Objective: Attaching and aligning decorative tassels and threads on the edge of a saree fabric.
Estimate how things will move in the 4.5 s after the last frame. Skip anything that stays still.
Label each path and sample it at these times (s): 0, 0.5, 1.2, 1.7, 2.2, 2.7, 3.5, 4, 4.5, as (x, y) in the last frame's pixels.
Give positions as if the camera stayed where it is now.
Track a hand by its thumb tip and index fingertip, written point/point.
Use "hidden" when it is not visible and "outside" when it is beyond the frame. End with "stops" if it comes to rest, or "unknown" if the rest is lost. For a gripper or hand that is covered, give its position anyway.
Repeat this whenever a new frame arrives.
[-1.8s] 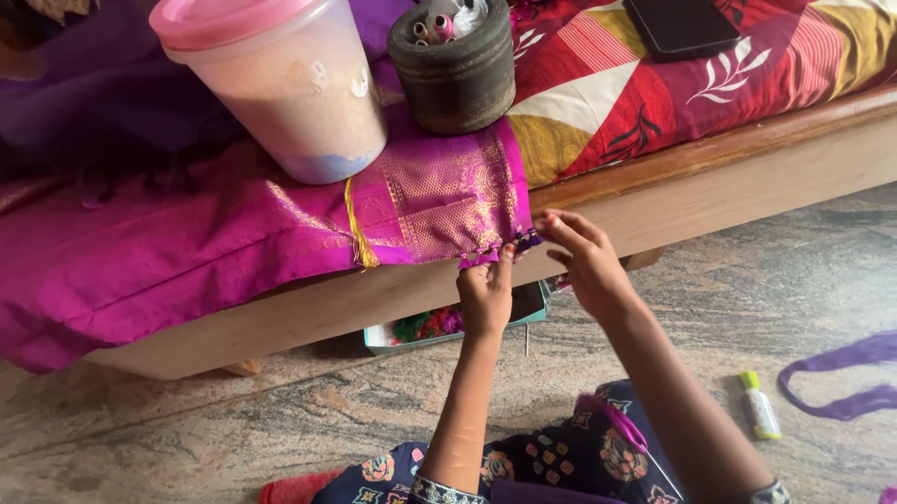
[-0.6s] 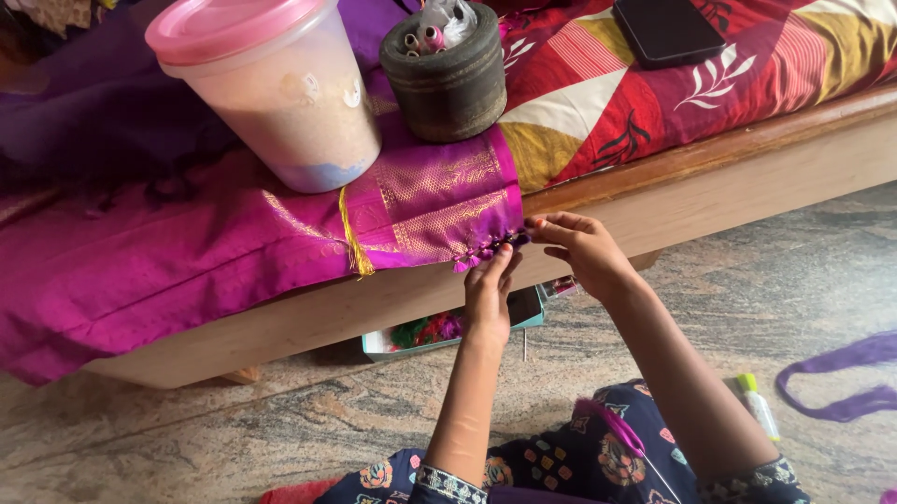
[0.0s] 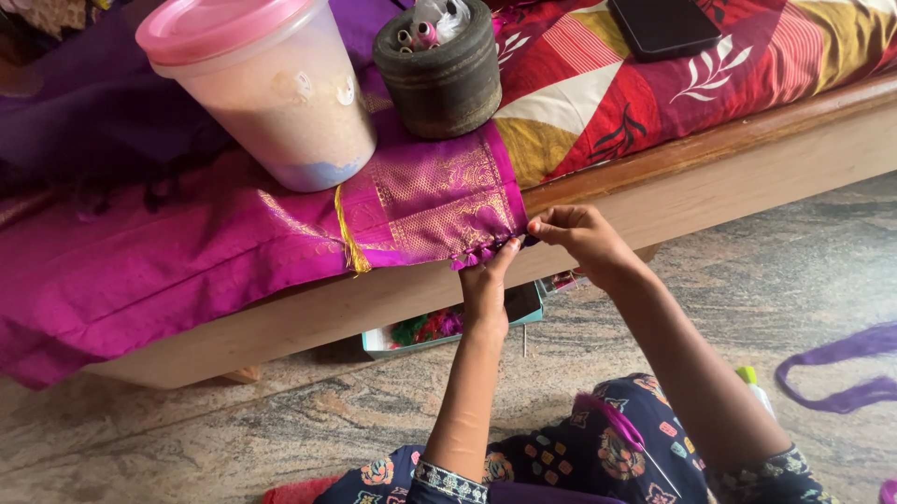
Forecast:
magenta saree with gold border and tassels: (423, 206) (424, 208) (423, 208) (417, 206) (422, 206) (411, 198) (414, 183) (415, 184) (427, 226)
left hand: (513, 243)/(507, 232) (448, 249)/(484, 233) (475, 258)/(478, 254) (510, 234)/(516, 235) (509, 248)/(522, 247) (532, 221)/(531, 214) (504, 218)/(505, 223) (503, 221)/(509, 226) (509, 200)/(516, 194)
right hand: (534, 226)/(529, 230) (537, 226)/(533, 230) (551, 230)/(545, 231) (554, 232)/(548, 234) (520, 232)/(509, 237) (518, 242)/(504, 230) (538, 282)/(533, 287) outside unknown

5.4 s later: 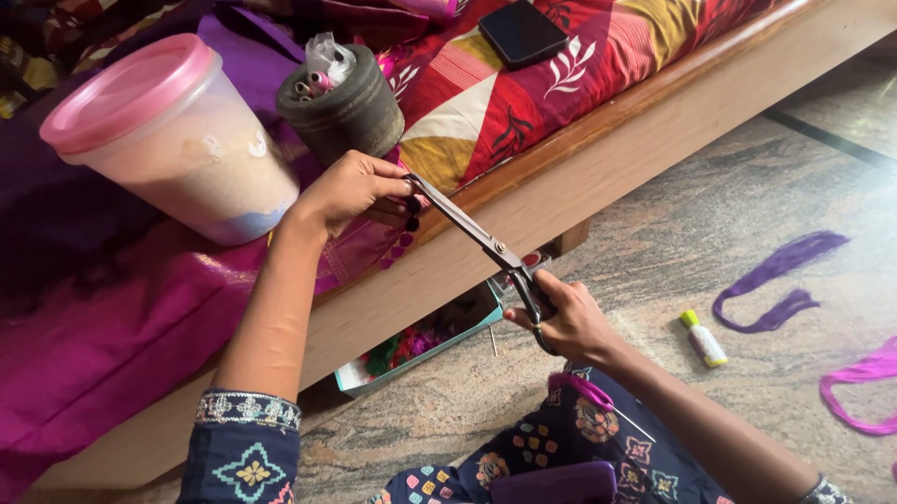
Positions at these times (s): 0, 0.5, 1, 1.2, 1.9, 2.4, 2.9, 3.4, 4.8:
magenta saree with gold border and tassels: (350, 252) (352, 254) (349, 254) (352, 258) (348, 232) (356, 233) (352, 228) (346, 225) (344, 233)
left hand: (409, 185)/(422, 190) (409, 190)/(423, 194) (409, 190)/(421, 192) (412, 199)/(424, 199) (427, 262)/(435, 260) (437, 244)/(438, 241) (434, 240)/(433, 237) (355, 253)/(402, 220) (310, 270)/(372, 242)
right hand: (506, 315)/(540, 309) (506, 310)/(537, 304) (511, 316)/(548, 311) (512, 316)/(548, 312) outside (566, 431)/(538, 433) (453, 219)/(450, 226) (449, 215)/(449, 221) (552, 337)/(550, 342)

